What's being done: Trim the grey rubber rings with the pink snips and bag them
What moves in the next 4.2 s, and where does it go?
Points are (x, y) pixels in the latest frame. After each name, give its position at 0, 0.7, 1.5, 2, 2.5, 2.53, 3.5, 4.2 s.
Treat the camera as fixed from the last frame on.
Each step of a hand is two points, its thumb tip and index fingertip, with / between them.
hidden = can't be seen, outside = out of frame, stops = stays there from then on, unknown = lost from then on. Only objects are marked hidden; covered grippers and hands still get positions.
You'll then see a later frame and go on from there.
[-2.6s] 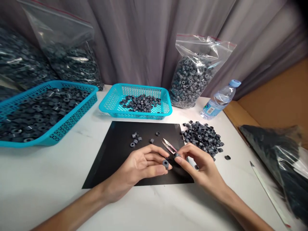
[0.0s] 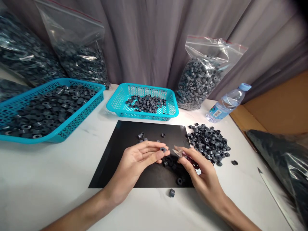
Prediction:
pink snips: (186, 157) (177, 157) (178, 156) (178, 156) (181, 158) (182, 158) (188, 152) (188, 153)
grey rubber ring: (163, 150) (166, 153) (169, 154) (170, 156) (171, 157) (171, 156) (168, 154) (166, 155)
left hand: (166, 151)/(166, 147) (170, 157)/(166, 151) (168, 154)/(171, 150) (166, 155)/(169, 153) (167, 155)/(170, 152) (167, 155)/(169, 152) (167, 152)/(170, 150) (162, 149)/(165, 154)
right hand: (182, 160)/(176, 152) (182, 165)/(179, 147) (184, 165)/(182, 149) (184, 164)/(183, 149) (187, 166)/(188, 151) (188, 166)/(188, 151) (190, 159)/(190, 141) (191, 159)/(190, 141)

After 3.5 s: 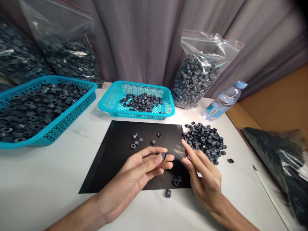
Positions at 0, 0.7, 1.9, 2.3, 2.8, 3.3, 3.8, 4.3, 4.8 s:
grey rubber ring: (163, 157) (161, 157) (147, 136) (142, 137) (140, 137) (141, 145) (136, 139) (123, 142) (129, 153)
grey rubber ring: (159, 135) (159, 135) (159, 135) (159, 135) (149, 139) (146, 145) (142, 139) (126, 138) (134, 148)
grey rubber ring: (154, 142) (154, 142) (154, 142) (154, 142) hidden hidden hidden (146, 143) (144, 144)
left hand: (162, 154)/(166, 152) (157, 151)/(160, 156) (147, 137)/(149, 134) (147, 142)/(147, 137) (144, 142)/(146, 132) (147, 151)/(149, 141) (146, 142)/(146, 136) (130, 131)/(133, 132) (141, 137)/(149, 149)
right hand: (186, 160)/(186, 142) (187, 160)/(186, 142) (181, 152)/(180, 146) (167, 144)/(162, 137) (154, 137)/(153, 140) (150, 142)/(148, 150) (156, 137)/(156, 138) (148, 142)/(147, 144) (148, 148)/(144, 141)

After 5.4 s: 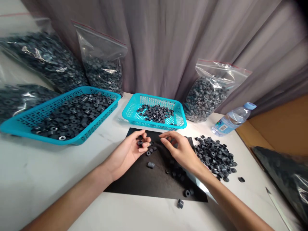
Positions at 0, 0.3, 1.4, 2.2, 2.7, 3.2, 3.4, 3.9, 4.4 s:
grey rubber ring: (140, 143) hidden hidden (147, 154) (148, 156) (147, 157) (145, 156) (134, 143) hidden
grey rubber ring: hidden hidden (154, 138) (154, 141) (153, 142) (150, 147) (147, 146) hidden hidden
grey rubber ring: hidden (151, 145) (160, 135) (163, 135) (156, 142) (153, 143) (151, 141) (140, 137) (148, 139)
grey rubber ring: (151, 150) (151, 150) hidden hidden hidden hidden hidden (152, 152) (156, 143)
left hand: (146, 133)/(145, 137) (146, 134)/(145, 138) (156, 135)/(161, 145) (153, 138)/(162, 141) (153, 137)/(159, 149) (154, 141)/(159, 146) (151, 140)/(156, 145) (142, 129)/(143, 135) (159, 148)/(155, 143)
right hand: (162, 139)/(160, 137) (153, 144)/(152, 146) (160, 133)/(159, 139) (165, 133)/(164, 137) (160, 142)/(159, 144) (163, 137)/(163, 141) (157, 145)/(153, 139) (154, 152)/(151, 153) (160, 145)/(159, 146)

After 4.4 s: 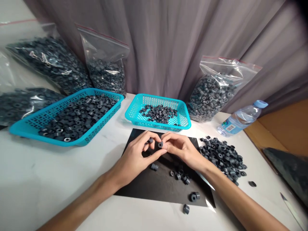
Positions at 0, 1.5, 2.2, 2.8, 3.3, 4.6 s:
pink snips: (207, 182) (207, 182) (207, 182) (207, 182) hidden (198, 164)
grey rubber ring: (160, 144) (153, 149) hidden hidden hidden hidden
grey rubber ring: hidden hidden (152, 156) (154, 150) (171, 152) (175, 156)
left hand: (163, 149)/(159, 144) (155, 141)/(157, 146) (149, 126)/(148, 133) (156, 141)/(156, 149) (170, 148)/(171, 162) (174, 156)/(171, 158)
right hand: (164, 147)/(163, 147) (160, 149)/(157, 145) (152, 157)/(152, 155) (157, 147)/(155, 143) (174, 154)/(172, 151) (200, 163)/(193, 165)

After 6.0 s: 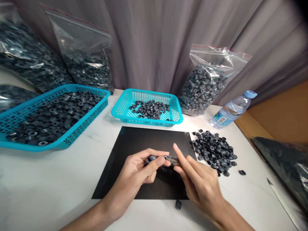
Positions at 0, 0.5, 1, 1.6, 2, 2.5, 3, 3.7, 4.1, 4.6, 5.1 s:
pink snips: (175, 161) (176, 162) (175, 162) (175, 162) (187, 159) (187, 161) (187, 161) (193, 173) (193, 175) (193, 175) (188, 172)
grey rubber ring: (165, 158) (165, 159) (166, 159) (167, 159) (168, 159) (173, 164) (171, 162) hidden hidden hidden hidden
left hand: (165, 156)/(170, 155) (167, 157)/(170, 157) (168, 157)/(171, 158) (167, 157)/(171, 158) (167, 158)/(171, 158) (171, 164)/(176, 162) (169, 162)/(175, 150) (163, 164)/(178, 151) (164, 167)/(179, 153) (170, 174)/(184, 161) (173, 172)/(178, 177)
right hand: (179, 167)/(177, 146) (179, 168)/(178, 147) (180, 168)/(179, 147) (181, 168)/(180, 149) (187, 165)/(182, 144) (177, 162)/(177, 170) (176, 161)/(176, 171) (176, 174)/(176, 182) (170, 177)/(169, 173) (173, 178)/(172, 179) (178, 170)/(178, 177)

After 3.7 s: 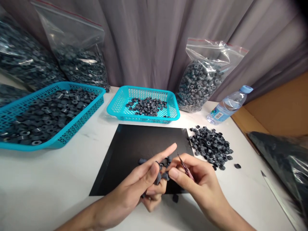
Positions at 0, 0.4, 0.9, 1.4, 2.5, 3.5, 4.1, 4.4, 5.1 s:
pink snips: (186, 168) (185, 170) (186, 170) (181, 167) (179, 159) (175, 156) (174, 152) (173, 156) (151, 162)
left hand: (157, 161)/(173, 147) (159, 163)/(175, 150) (165, 170)/(180, 157) (168, 168)/(174, 173) (162, 155)/(160, 168) (161, 153)/(163, 174) (161, 154)/(163, 175) (161, 153)/(165, 175) (127, 127)/(129, 133)
right hand: (170, 169)/(171, 178) (165, 173)/(165, 170) (168, 174)/(167, 174) (173, 166)/(173, 172) (171, 162)/(171, 162) (169, 165)/(166, 158) (168, 159)/(167, 163) (166, 163)/(165, 163) (144, 166)/(143, 162)

